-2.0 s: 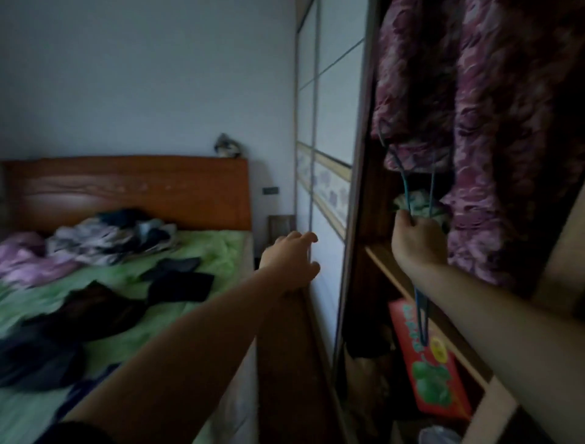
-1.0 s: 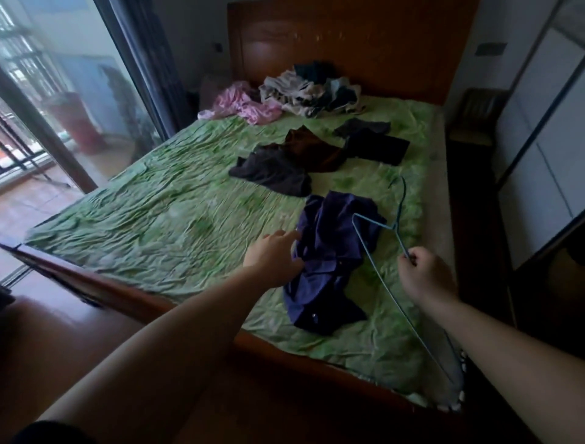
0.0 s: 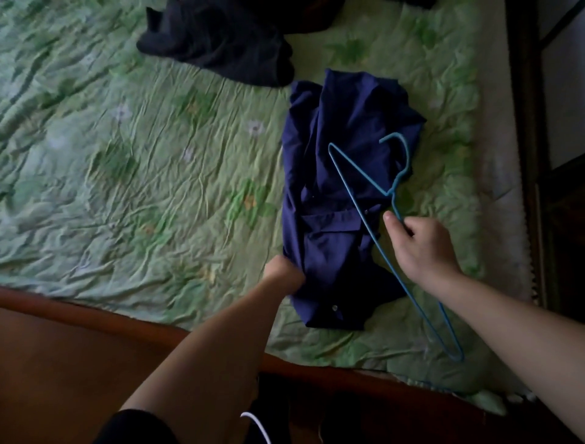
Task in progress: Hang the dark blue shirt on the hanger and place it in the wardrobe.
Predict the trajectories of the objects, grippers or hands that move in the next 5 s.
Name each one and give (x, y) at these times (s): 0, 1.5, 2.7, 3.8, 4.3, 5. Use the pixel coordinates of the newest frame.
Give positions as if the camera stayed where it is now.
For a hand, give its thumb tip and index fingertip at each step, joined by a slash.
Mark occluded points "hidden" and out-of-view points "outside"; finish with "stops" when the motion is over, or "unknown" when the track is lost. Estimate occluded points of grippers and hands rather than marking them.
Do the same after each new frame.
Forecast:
dark blue shirt: (338, 201) outside outside outside outside outside

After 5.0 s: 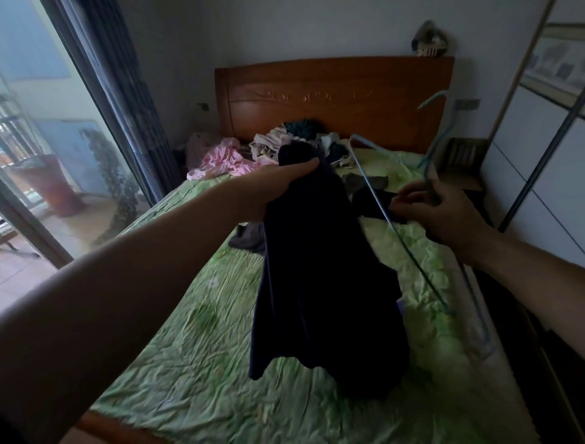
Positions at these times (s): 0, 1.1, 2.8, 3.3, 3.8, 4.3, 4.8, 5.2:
teal wire hanger: (428, 186) (449, 283) (358, 199) (304, 187) (259, 204) (239, 134) (312, 117) (302, 122)
dark blue shirt: (324, 275) (307, 327) (282, 291) (258, 295) (253, 298) (275, 261) (302, 232) (296, 236)
left hand: (320, 168)/(322, 188) (311, 212)/(304, 223) (292, 173)/(282, 169) (221, 190)/(231, 184) (172, 198)/(187, 194) (181, 148)/(185, 135) (248, 140)/(253, 128) (243, 151)/(252, 137)
right hand: (390, 203)/(398, 197) (438, 275)/(447, 296) (400, 264)/(395, 264) (299, 281)/(305, 283) (322, 291)/(314, 277) (374, 151)/(381, 160) (366, 93)/(370, 80) (387, 122)/(378, 100)

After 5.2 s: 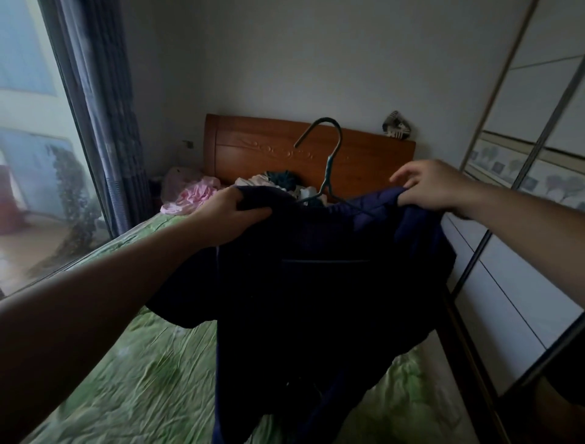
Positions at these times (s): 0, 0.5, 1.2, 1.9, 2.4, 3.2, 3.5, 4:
teal wire hanger: (326, 194) (336, 199) (341, 201) (342, 200) (342, 197) (380, 182) (420, 167) outside
dark blue shirt: (311, 298) (313, 310) (329, 322) (349, 329) (348, 336) (367, 315) (405, 314) outside
left hand: (273, 213)/(285, 203) (281, 211)/(292, 201) (268, 191)/(269, 193) (286, 205)/(275, 187) (307, 216)/(318, 203) (418, 222)/(401, 235) (475, 223)/(455, 238) outside
right hand: (395, 204)/(387, 184) (351, 207)/(349, 195) (320, 190)/(333, 215) (328, 189)/(320, 197) (328, 190)/(320, 200) (358, 161)/(357, 166) (463, 231)/(490, 254) outside

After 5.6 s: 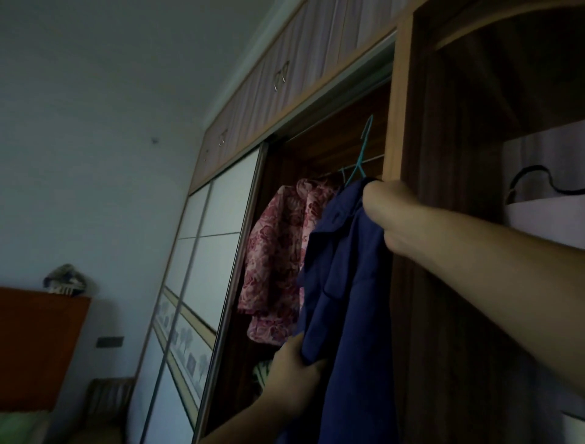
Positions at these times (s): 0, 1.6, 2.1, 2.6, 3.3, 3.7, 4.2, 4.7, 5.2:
teal wire hanger: (358, 168) hidden (347, 186) (349, 192) (345, 196) (346, 198) hidden hidden hidden
dark blue shirt: (352, 311) hidden (435, 231) (439, 229) (447, 242) (425, 260) (411, 284) (394, 282) (394, 282)

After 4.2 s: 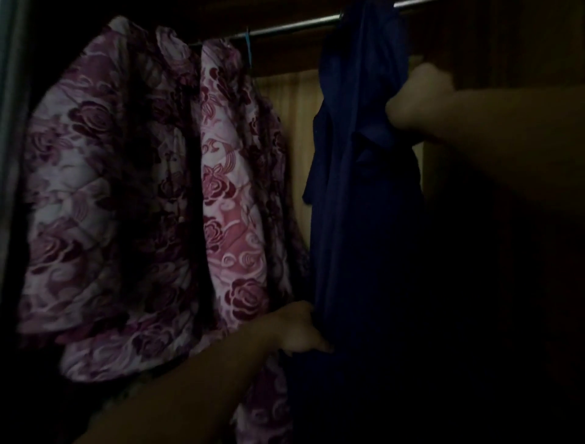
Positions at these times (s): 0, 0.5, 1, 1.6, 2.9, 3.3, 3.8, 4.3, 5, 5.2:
dark blue shirt: (366, 220) (339, 220) (339, 220) (339, 220) (339, 220) (339, 220) hidden hidden hidden hidden
white sliding wardrobe door: (9, 110) (9, 110) (9, 110) outside outside outside hidden hidden hidden hidden
left hand: (342, 355)/(326, 320) (309, 374)/(297, 373) (74, 411)/(81, 398) outside outside outside outside outside unknown

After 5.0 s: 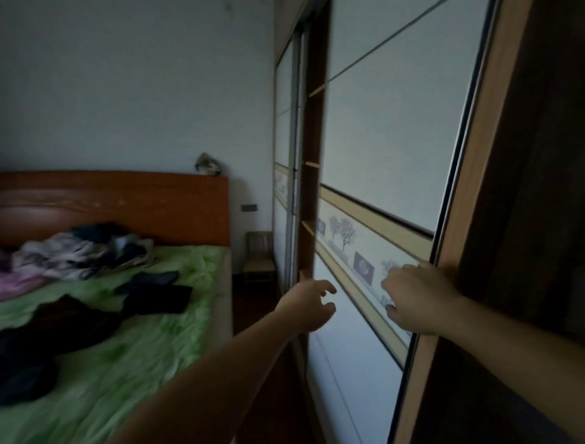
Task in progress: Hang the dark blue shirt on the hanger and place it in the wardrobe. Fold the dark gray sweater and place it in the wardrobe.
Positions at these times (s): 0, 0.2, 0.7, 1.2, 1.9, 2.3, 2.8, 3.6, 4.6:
dark gray sweater: (23, 371) (23, 371) (23, 371) (23, 371) (23, 371) (23, 371) outside outside outside
left hand: (334, 302)/(336, 293) (271, 357)/(270, 331) outside outside outside outside outside outside outside
right hand: (381, 299)/(385, 291) (328, 361)/(332, 331) outside outside outside outside outside/(10, 387) outside outside

